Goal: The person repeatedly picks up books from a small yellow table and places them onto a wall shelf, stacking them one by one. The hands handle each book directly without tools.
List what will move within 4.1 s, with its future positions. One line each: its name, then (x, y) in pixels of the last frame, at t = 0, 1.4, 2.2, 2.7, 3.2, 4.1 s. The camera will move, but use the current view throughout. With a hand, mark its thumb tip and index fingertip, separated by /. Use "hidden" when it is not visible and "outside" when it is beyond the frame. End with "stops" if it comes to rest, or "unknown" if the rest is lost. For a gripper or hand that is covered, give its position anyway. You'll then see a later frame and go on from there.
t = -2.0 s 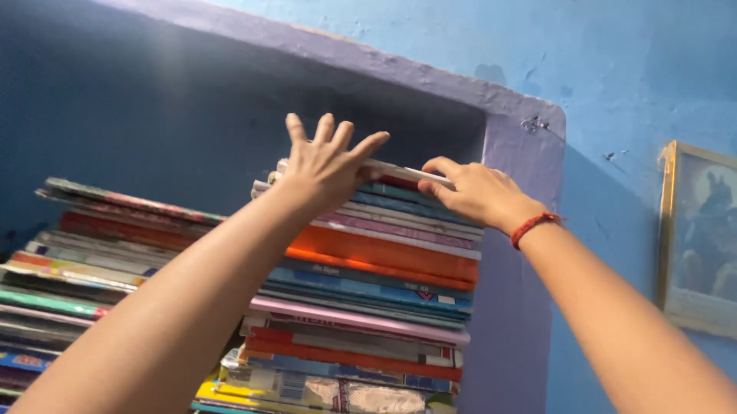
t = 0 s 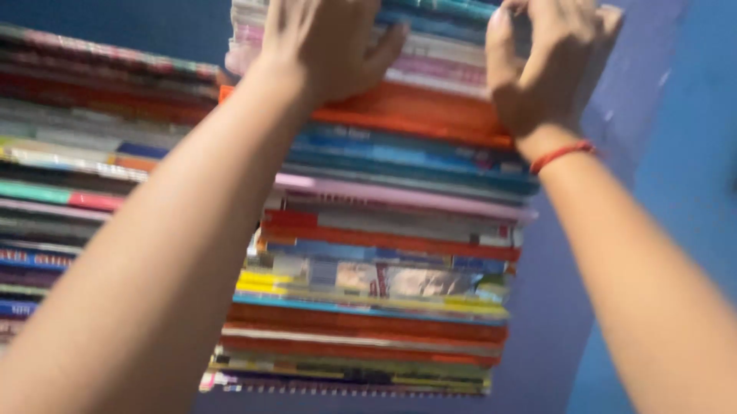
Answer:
right hand: (507, 30)/(513, 25) outside outside outside outside outside

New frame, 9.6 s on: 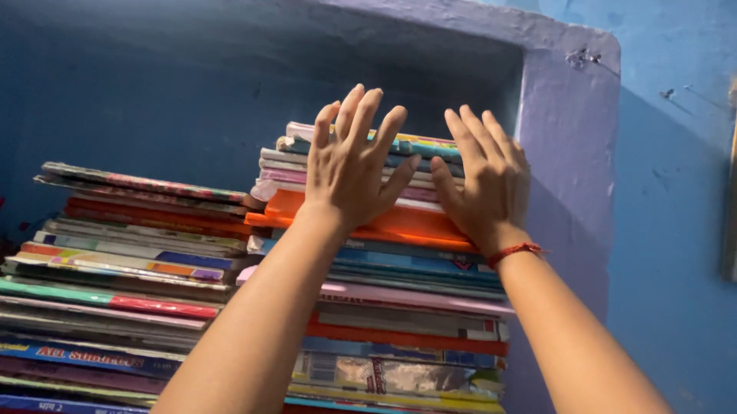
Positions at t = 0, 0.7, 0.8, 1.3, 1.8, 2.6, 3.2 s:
thin books with red-yellow patterned cover: (144, 189) (144, 189) (144, 189) (144, 189) (144, 189) (166, 169) (103, 5)
left hand: (414, 157)/(397, 110) (414, 179)/(386, 129) (413, 179)/(384, 131) (385, 176)/(370, 121) (185, 177)/(182, 142) (155, 185)/(175, 153) (146, 45)/(161, 3)
right hand: (438, 157)/(453, 114) (437, 159)/(448, 147) (439, 155)/(449, 143) (422, 163)/(433, 147) (235, 173)/(231, 147) (230, 184)/(215, 156) (212, 41)/(196, 24)

